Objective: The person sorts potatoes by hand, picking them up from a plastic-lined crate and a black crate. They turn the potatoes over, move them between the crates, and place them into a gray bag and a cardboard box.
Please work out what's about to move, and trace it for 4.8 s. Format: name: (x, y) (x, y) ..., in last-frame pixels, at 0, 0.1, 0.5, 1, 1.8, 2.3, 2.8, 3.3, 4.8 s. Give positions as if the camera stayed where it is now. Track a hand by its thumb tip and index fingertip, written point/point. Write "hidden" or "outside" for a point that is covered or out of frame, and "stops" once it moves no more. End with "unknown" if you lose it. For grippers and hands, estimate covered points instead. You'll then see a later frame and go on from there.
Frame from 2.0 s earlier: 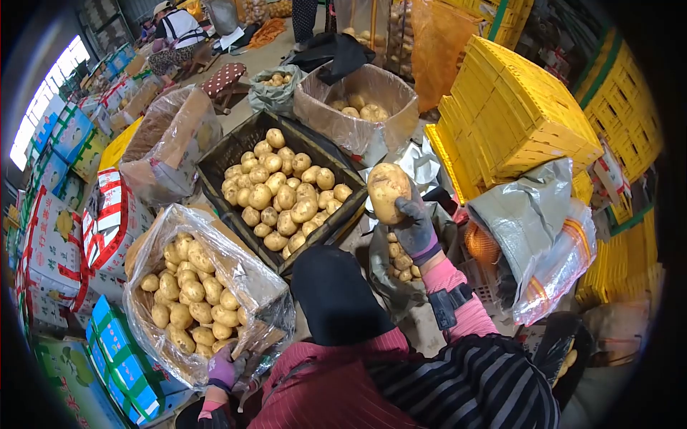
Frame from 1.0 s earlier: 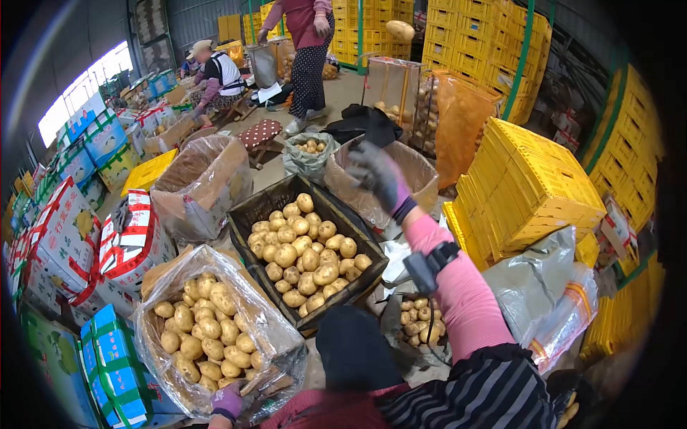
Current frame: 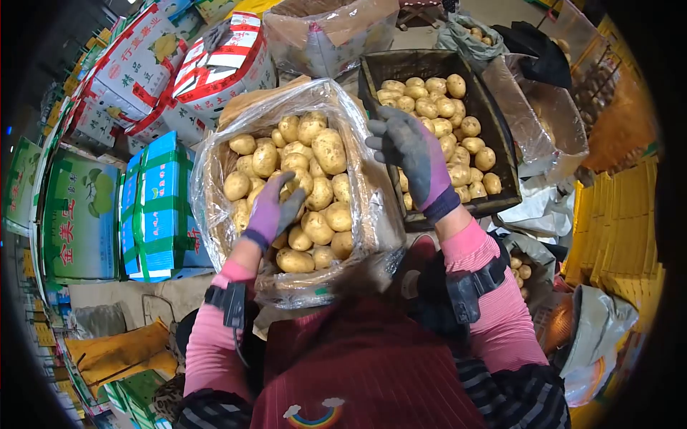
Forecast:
large oblong potato: (328, 151) (328, 151) (330, 149) (329, 146) (340, 159) (331, 174) (313, 178) (354, 176) hidden
left hand: (302, 190)/(292, 175) (318, 160)/(302, 146) (342, 148)/(310, 127) (344, 160)/(316, 131) (281, 184)/(285, 154) (306, 200)/(298, 145) (272, 173)/(302, 160) (327, 195)/(306, 138) (351, 287)/(343, 257)
right hand: (394, 117)/(382, 113) (381, 121)/(372, 117) (376, 126)/(374, 115) (369, 133)/(367, 121) (367, 151)/(349, 146) (375, 155)/(349, 144) (371, 198)/(350, 153) (382, 170)/(352, 158) (583, 106)/(570, 87)

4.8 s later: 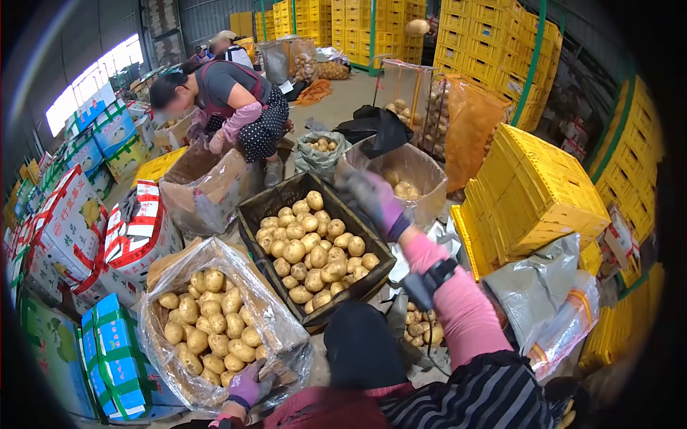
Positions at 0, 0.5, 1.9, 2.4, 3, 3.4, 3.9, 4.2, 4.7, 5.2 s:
round yellow potato: hidden hidden (301, 265) (296, 249) stops
oval yellow potato: hidden hidden (215, 337) (201, 342) (215, 321) (262, 315) (331, 239) stops
long yellow potato: hidden hidden (229, 298) (229, 298) (229, 298) (229, 298) (225, 303) (223, 302) (212, 327) (234, 317)
left hand: (274, 377)/(262, 360) (272, 375)/(260, 359) (208, 306)/(200, 298) (207, 315)/(202, 306) (194, 307)/(211, 307) (218, 297)/(232, 306) (244, 302)/(223, 288) (239, 300)/(223, 289) (225, 347)/(203, 316) (197, 351)/(231, 355)
right hand: (352, 179)/(343, 171) (225, 276)/(217, 264) (262, 281)/(270, 259) (246, 293)/(245, 278) (240, 317)/(235, 294) (243, 309)/(250, 293) (259, 259)/(261, 255) (252, 268)/(250, 263) (236, 321)/(225, 292) (239, 317)/(226, 312)

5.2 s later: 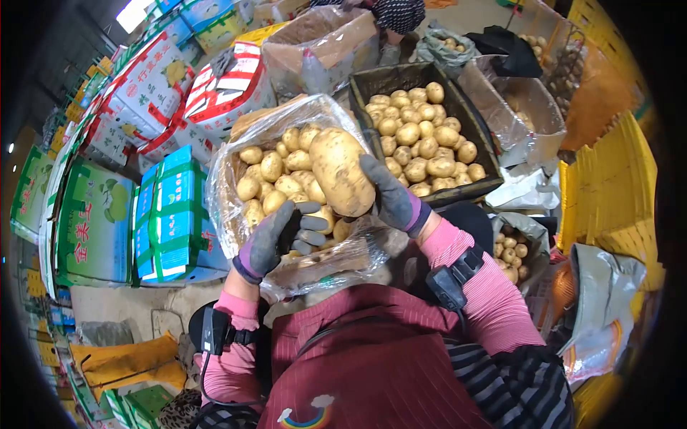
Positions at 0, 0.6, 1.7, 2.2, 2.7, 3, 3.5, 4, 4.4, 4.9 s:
oval yellow potato: (447, 135) (447, 135) (447, 135) (447, 135) (447, 135) (447, 135) (443, 132) (451, 139) (402, 117) hidden
long yellow potato: (341, 172) (484, 177) (409, 122) (372, 93) stops
yellow potato: hidden hidden hidden (439, 170) (409, 185) (398, 188) stops
yellow potato: hidden hidden hidden (427, 141) (427, 141) (426, 143) (402, 165) stops
left hand: (283, 202)/(321, 216) (317, 238)/(312, 238) (317, 234)/(311, 229) (315, 237)/(312, 231) (316, 236)/(313, 230) (317, 236)/(314, 229) (317, 237)/(314, 231) (318, 236)/(316, 230) (315, 239)/(314, 234) (317, 234)/(312, 227)
right hand: (359, 166)/(334, 162) (518, 174)/(481, 166) (415, 107)/(412, 112) (443, 147)/(449, 145) (418, 160)/(416, 159) (423, 152)/(426, 135) (437, 136)/(440, 122) (444, 149)/(450, 140) (406, 117)/(405, 120) (413, 110)/(410, 108)

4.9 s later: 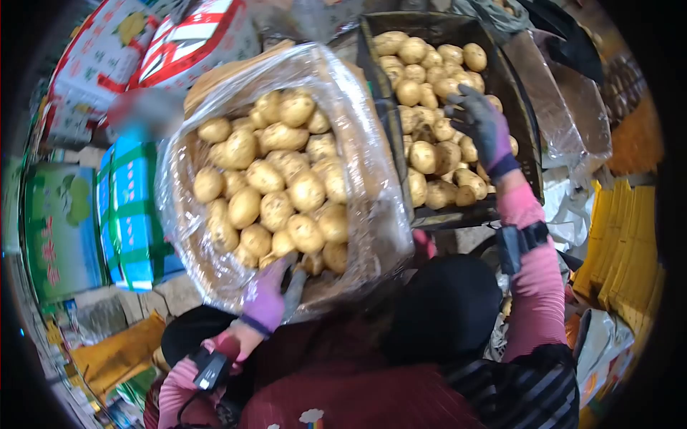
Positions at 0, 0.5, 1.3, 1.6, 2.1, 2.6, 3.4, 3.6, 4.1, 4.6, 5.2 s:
speckled yellow potato: (307, 190) (307, 190) (304, 184) (306, 184) (317, 209) (459, 93) (436, 103) stops
oblong yellow potato: (334, 179) (334, 179) (334, 179) (334, 179) (334, 177) (334, 176) (309, 176) (341, 169) (500, 135) stops
oval yellow potato: (334, 222) (334, 222) (334, 222) (334, 222) (334, 222) (334, 222) (334, 222) (334, 222) (330, 215) (323, 169) (442, 133)
left hand: (299, 274)/(293, 259) (291, 271)/(288, 252) (306, 181)/(303, 161) (320, 194)/(303, 160) (328, 250)/(301, 181) (343, 188)/(331, 156) (285, 169)/(300, 155) (279, 176)/(306, 166) (339, 238)/(338, 206) (280, 195)/(321, 196) (347, 296)/(350, 266)
right hand: (465, 95)/(457, 86) (282, 222)/(248, 130) (384, 134)/(370, 112) (374, 149)/(365, 122) (326, 276)/(322, 182) (460, 108)/(447, 102) (354, 189)/(355, 140) (343, 202)/(348, 148) (356, 176)/(349, 162) (334, 223)/(352, 153) (515, 102)/(507, 83)

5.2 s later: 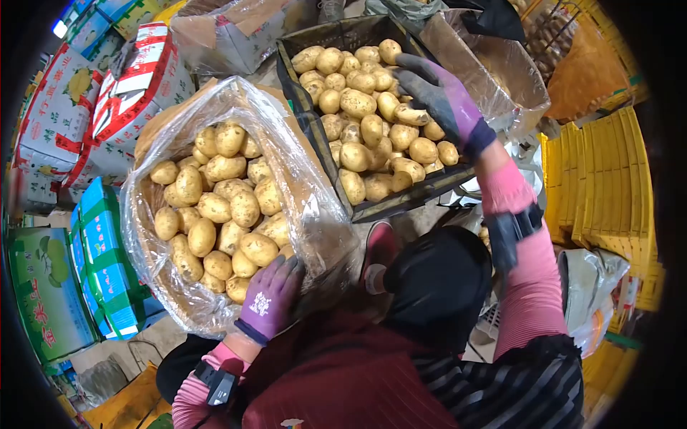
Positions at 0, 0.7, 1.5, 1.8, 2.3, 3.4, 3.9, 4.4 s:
large round potato: (268, 196) (268, 196) (268, 196) (268, 196) (271, 191) (467, 289) (480, 284) hidden
left hand: (304, 295)/(298, 267) (310, 291)/(300, 264) (302, 294)/(291, 266) (244, 235)/(241, 219) (287, 202)/(278, 178) (246, 314)/(241, 284) (286, 320)/(270, 311) (288, 317)/(269, 312)
right hand: (403, 80)/(399, 66) (406, 124)/(407, 120) (375, 89)/(342, 78) (260, 172)/(249, 164) (272, 142)/(256, 138) (544, 266)/(442, 211) (506, 276)/(482, 258) unknown

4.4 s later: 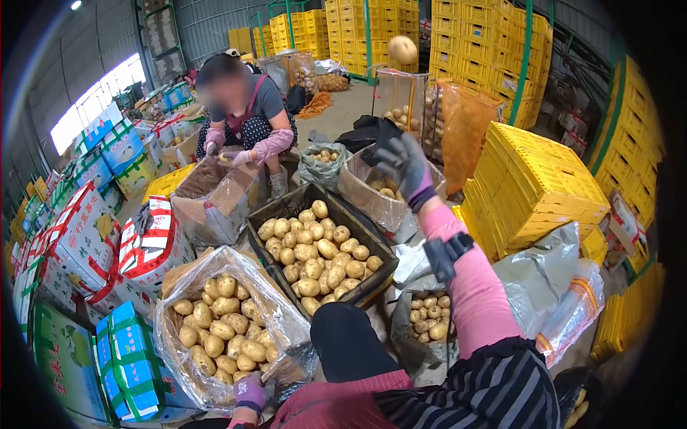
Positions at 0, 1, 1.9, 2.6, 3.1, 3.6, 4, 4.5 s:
large mud-spotted potato: (227, 285) (227, 285) (227, 282) (233, 321) (256, 306) (313, 292) hidden hidden
left hand: (275, 381)/(262, 382) (264, 380)/(260, 368) (235, 285)/(219, 277) (215, 317)/(228, 309) (232, 315)/(242, 309) (249, 351)/(248, 345) (251, 328)/(247, 317) (266, 340)/(258, 334)
right hand: (412, 141)/(403, 139) (247, 248)/(242, 245) (242, 260)/(242, 258) (238, 326)/(234, 302) (255, 291)/(266, 291) (306, 268)/(309, 257) (256, 278)/(257, 269) (252, 286)/(252, 275)

